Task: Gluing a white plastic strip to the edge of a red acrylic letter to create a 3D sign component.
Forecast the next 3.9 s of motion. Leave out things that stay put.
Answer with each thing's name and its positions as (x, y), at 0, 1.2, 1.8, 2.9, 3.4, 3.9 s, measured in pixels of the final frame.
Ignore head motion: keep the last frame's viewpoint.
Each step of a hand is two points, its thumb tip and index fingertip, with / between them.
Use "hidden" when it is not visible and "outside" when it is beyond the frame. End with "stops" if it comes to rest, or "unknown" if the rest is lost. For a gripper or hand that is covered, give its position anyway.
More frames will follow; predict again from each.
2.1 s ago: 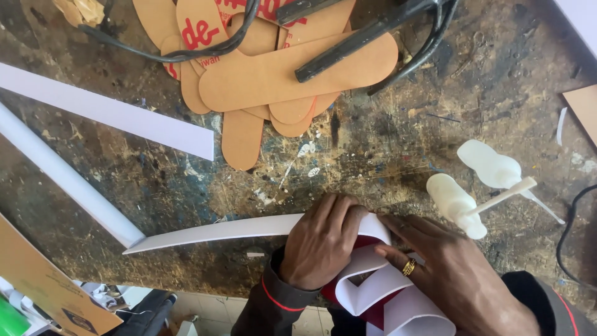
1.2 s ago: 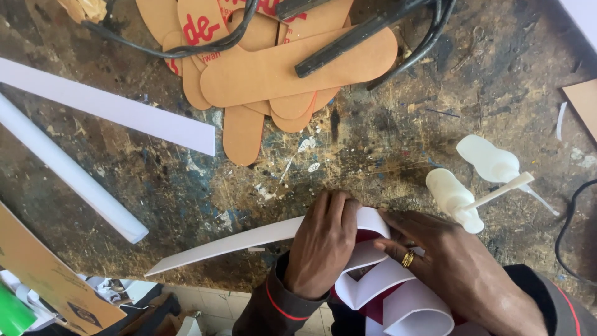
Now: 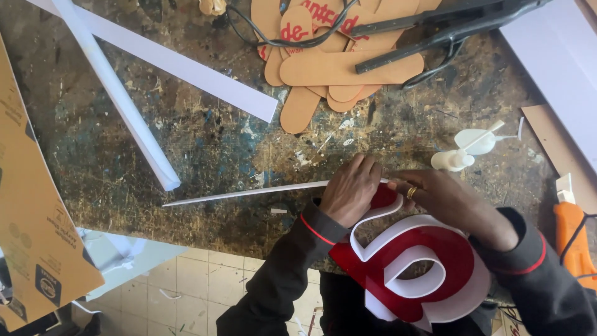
red acrylic letter with white sides: (403, 257) (388, 252) (386, 253) (395, 259) (386, 244) (390, 236)
white plastic strip with pointed end: (280, 189) (272, 199) (283, 245) (344, 199) (280, 207) (316, 175)
left hand: (364, 182)/(374, 172) (330, 193)/(330, 184) (330, 203)/(332, 193) (343, 201)/(337, 199) (372, 167)/(363, 161) (395, 165)/(393, 170)
right hand: (395, 185)/(382, 173) (393, 220)/(386, 176) (394, 222)/(384, 178) (433, 303)/(411, 240) (399, 295)/(424, 235) (432, 253)/(447, 246)

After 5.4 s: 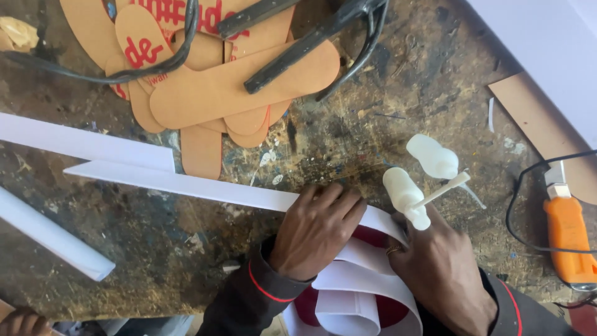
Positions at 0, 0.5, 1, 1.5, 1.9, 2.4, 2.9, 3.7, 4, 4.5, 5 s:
red acrylic letter with white sides: (353, 280) (362, 280) (364, 277) (364, 279) (359, 278) (359, 277) (364, 275) (360, 296) (351, 290) (346, 281) (343, 281)
white plastic strip with pointed end: (233, 193) (242, 202) (249, 195) (248, 194) (241, 191) (240, 188) (247, 188) (244, 193) (234, 183) (238, 172) (244, 169)
translucent glue bottle with thin nozzle: (434, 157) (434, 157) (434, 157) (434, 157) (434, 157) (434, 157) (434, 157) (434, 157) (497, 237) (424, 323) (404, 308)
left hand: (354, 202)/(355, 203) (357, 202)/(355, 206) (365, 204)/(365, 203) (363, 204)/(362, 202) (366, 205)/(364, 198) (361, 204)/(360, 201) (366, 202)/(361, 200) (356, 204)/(362, 203) (346, 198)/(378, 188) (354, 194)/(359, 189) (356, 194)/(361, 187)
right hand: (398, 247)/(408, 213) (397, 260)/(415, 224) (396, 253)/(407, 241) (399, 258)/(408, 234) (403, 251)/(412, 218) (396, 250)/(411, 222) (396, 256)/(404, 225) (419, 185)/(450, 135) (477, 265)/(493, 226) (395, 311)/(407, 309) (381, 313)/(390, 292)

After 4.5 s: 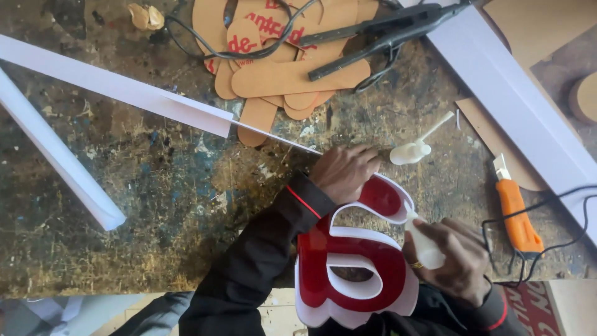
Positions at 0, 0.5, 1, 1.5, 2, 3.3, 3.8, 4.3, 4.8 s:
red acrylic letter with white sides: (353, 247) (349, 248) (351, 248) (352, 248) (353, 249) (357, 249) (360, 250) (368, 232) (378, 219)
white plastic strip with pointed end: (280, 139) (283, 141) (282, 144) (281, 142) (282, 143) (289, 145) (288, 146) (287, 147) (291, 150)
translucent glue bottle with thin nozzle: (426, 246) (408, 246) (403, 244) (389, 233) (396, 238) (484, 232) (466, 155) stops
right hand: (404, 236)/(416, 226) (390, 249)/(400, 224) (382, 255)/(395, 222) (375, 233)/(380, 212) (387, 235)/(388, 216) (471, 235)/(504, 232) (454, 188)/(478, 177) (406, 199)/(406, 209) (403, 211)/(403, 211)

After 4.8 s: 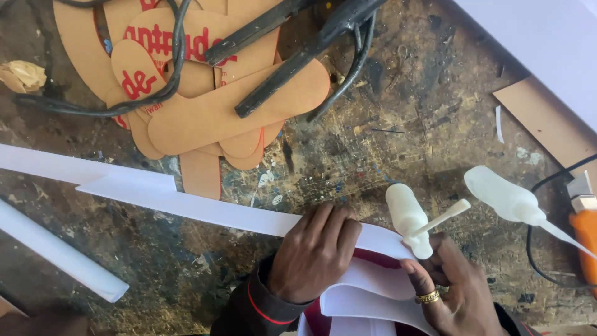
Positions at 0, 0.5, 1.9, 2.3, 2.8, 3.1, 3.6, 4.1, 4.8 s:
white plastic strip with pointed end: (243, 217) (245, 225) (243, 225) (244, 225) (247, 227) (247, 227) (252, 227) stops
left hand: (356, 217)/(346, 235) (359, 221)/(347, 234) (352, 220)/(348, 232) (352, 218)/(348, 228) (364, 220)/(355, 222) stops
right hand: (409, 265)/(413, 252) (408, 266)/(422, 261) (420, 262)/(424, 256) (420, 268)/(433, 253) (405, 274)/(434, 267) (408, 275)/(418, 238) (404, 271)/(423, 257) (401, 271)/(415, 242) (400, 267)/(421, 259)

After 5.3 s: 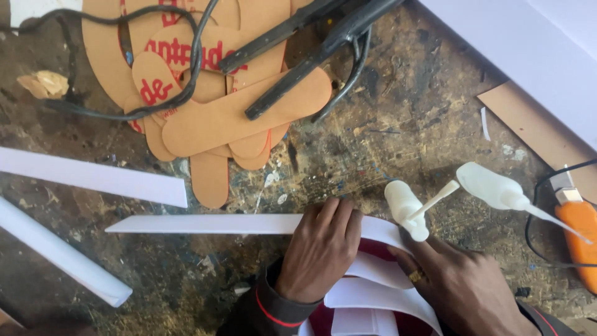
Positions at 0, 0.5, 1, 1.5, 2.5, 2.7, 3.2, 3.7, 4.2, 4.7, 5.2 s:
red acrylic letter with white sides: (370, 289) (353, 308) (354, 305) (344, 294) (344, 278) (342, 278) (341, 278) (340, 276) (340, 279) (358, 301) (368, 303)
white plastic strip with pointed end: (257, 224) (240, 221) (223, 231) (225, 278) (241, 281) (239, 283) (240, 279) (241, 275) (242, 281) (250, 285) (252, 284)
left hand: (352, 216)/(353, 217) (341, 206)/(346, 222) (291, 221)/(289, 208) (281, 241)/(285, 235) (297, 235)/(296, 234) (293, 238)/(295, 231) (291, 237)/(301, 225) (296, 233)/(299, 229) (292, 236)/(299, 227) (294, 242)/(304, 236) (297, 237)/(301, 232)
right hand: (401, 260)/(403, 236) (385, 246)/(391, 245) (400, 256)/(391, 246) (406, 252)/(390, 233) (384, 246)/(380, 219) (388, 244)/(380, 219) (389, 240)/(381, 220) (395, 237)/(380, 218) (391, 236)/(380, 217) (393, 252)/(382, 231) (474, 236)/(517, 250)

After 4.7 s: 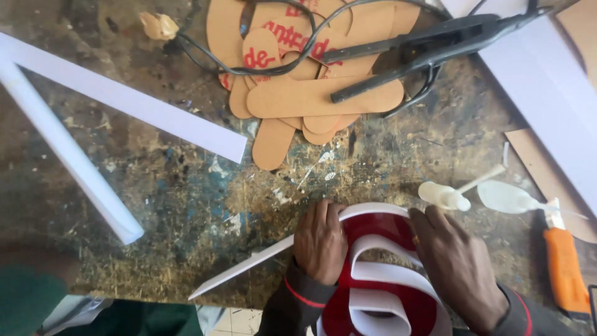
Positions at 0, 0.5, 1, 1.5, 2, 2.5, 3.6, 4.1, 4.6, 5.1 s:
translucent glue bottle with thin nozzle: (506, 197) (506, 197) (448, 281) (400, 249) (398, 244) (412, 241) (409, 242) (404, 240) (386, 245) (502, 321)
left hand: (331, 217)/(343, 212) (333, 214)/(340, 209) (341, 210)/(341, 208) (345, 203)/(337, 204) (340, 203)/(336, 206) (343, 204)/(335, 207) (344, 205)/(338, 207) (338, 207)/(335, 210) (333, 212)/(334, 209) (326, 217)/(332, 206)
right hand: (418, 240)/(414, 219) (496, 225)/(527, 238) (433, 303)/(449, 268) (383, 259)/(401, 238) (380, 252)/(396, 232) (392, 251)/(411, 234) (390, 249)/(409, 234) (384, 247)/(404, 229) (368, 253)/(384, 235) outside/(518, 307)

